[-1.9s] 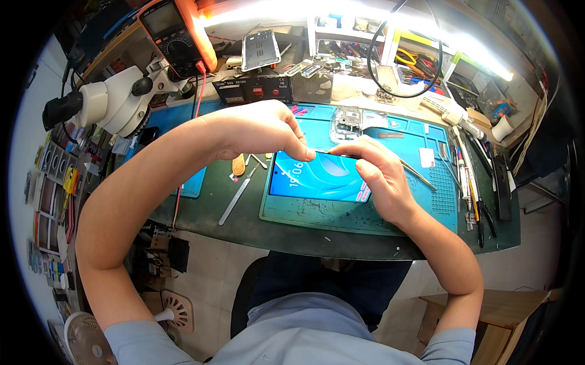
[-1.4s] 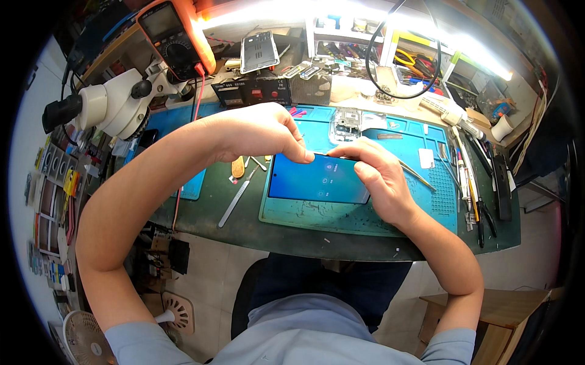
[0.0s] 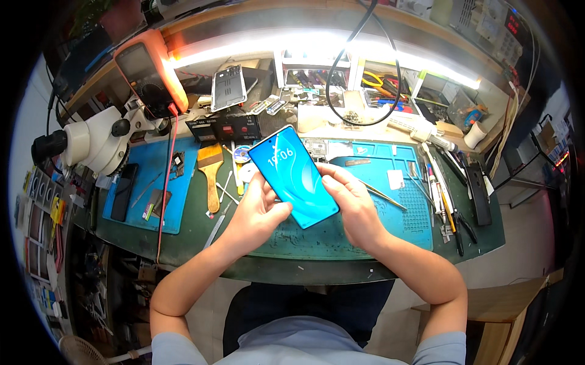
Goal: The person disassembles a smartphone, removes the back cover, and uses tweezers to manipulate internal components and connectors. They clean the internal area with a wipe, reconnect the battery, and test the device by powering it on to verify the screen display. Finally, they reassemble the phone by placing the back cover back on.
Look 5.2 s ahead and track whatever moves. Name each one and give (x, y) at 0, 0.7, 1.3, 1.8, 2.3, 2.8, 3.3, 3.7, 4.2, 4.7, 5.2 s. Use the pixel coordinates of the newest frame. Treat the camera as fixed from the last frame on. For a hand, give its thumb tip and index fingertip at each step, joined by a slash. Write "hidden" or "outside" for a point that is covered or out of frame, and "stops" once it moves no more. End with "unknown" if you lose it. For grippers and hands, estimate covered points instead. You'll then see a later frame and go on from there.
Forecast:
smartphone with back cover removed: (293, 178) (295, 183) (290, 178) (274, 185) (269, 246) (288, 261) (283, 221) (287, 203) (284, 205) stops
left hand: (291, 204)/(283, 163) (257, 164)/(292, 163) (260, 170)/(284, 160) (224, 165)/(293, 166) (252, 294)/(277, 201) (257, 302)/(295, 215) (220, 198)/(316, 218) (242, 166)/(315, 210) (243, 166)/(316, 209) (237, 167)/(319, 209) (236, 169)/(317, 209)
right hand: (324, 178)/(308, 168) (318, 184)/(307, 179) (313, 194)/(305, 175) (308, 190)/(311, 193) (310, 231)/(309, 217) (321, 243)/(318, 238) (320, 216)/(310, 210) (323, 187)/(310, 189) (321, 187)/(306, 190) stops

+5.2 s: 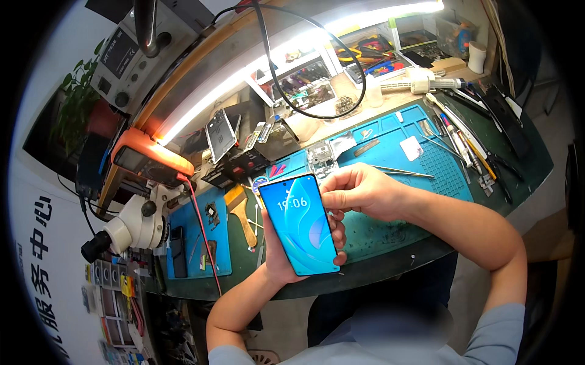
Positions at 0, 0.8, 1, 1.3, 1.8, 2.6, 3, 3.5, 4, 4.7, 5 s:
smartphone with back cover removed: (299, 225) (303, 225) (304, 225) (307, 224) (311, 223) (309, 222) (308, 222) (299, 210) stops
left hand: (250, 206)/(335, 215) (257, 203)/(336, 219) (258, 202)/(337, 218) (260, 202)/(338, 214) (263, 201)/(344, 212) (262, 201)/(340, 210) (261, 201)/(340, 211) (252, 200)/(326, 195) (250, 200)/(313, 183) stops
right hand: (323, 199)/(315, 206) (327, 196)/(320, 204) (329, 195)/(320, 201) (330, 194)/(322, 199) (333, 193)/(326, 199) (331, 191)/(322, 199) (330, 191)/(321, 200) (329, 180)/(325, 177) (320, 244)/(299, 211) (320, 246)/(298, 209) (323, 240)/(299, 208)

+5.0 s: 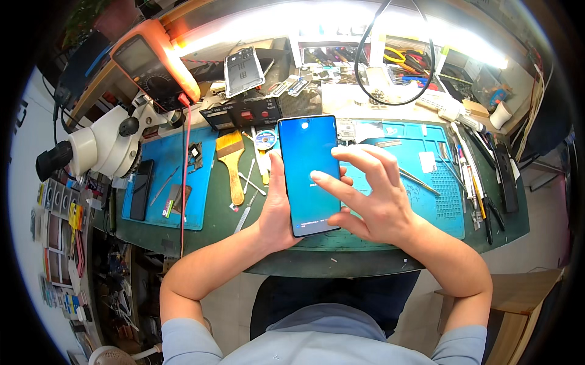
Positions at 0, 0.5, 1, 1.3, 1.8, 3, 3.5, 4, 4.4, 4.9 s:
smartphone with back cover removed: (311, 175) (314, 177) (322, 176) (354, 195) (355, 207) (348, 208) (353, 209) (353, 209) (347, 209) (347, 208)
metal tweezers: (419, 182) (401, 171) (442, 171) stops
left hand: (261, 151)/(332, 156) (267, 151)/(342, 169) (311, 172)/(330, 172) (341, 268)/(352, 232) (309, 228)/(310, 174) (313, 233)/(320, 167) stops
right hand: (329, 219)/(321, 177) (416, 184)/(414, 170) (357, 226)/(363, 188) (384, 191)/(371, 178) (379, 193)/(377, 184) (348, 197)/(349, 192) (345, 194)/(352, 192) (340, 197)/(349, 191) (349, 206)/(355, 205) (361, 199)/(361, 197)

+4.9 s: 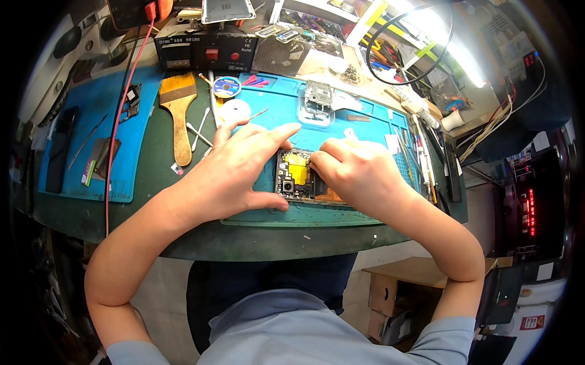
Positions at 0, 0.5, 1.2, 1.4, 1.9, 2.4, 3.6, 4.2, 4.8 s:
smartphone with back cover removed: (317, 179) (312, 179) (317, 178) (318, 178) (317, 179) (315, 178) (323, 164) (286, 151) (298, 170)
left hand: (276, 203)/(297, 126) (278, 203)/(298, 125) (278, 204)/(297, 125) (278, 203)/(298, 124) (279, 202)/(297, 123) (277, 203)/(298, 124) (273, 176)/(294, 92) (285, 163)/(284, 130) (294, 194)/(283, 148)
right hand: (330, 171)/(332, 168) (328, 174)/(329, 169) (328, 175)/(330, 171) (323, 185)/(321, 179) (317, 183)/(321, 184) (316, 182)/(322, 184) (355, 169)/(341, 155) (319, 169)/(317, 163) (327, 164)/(336, 155)

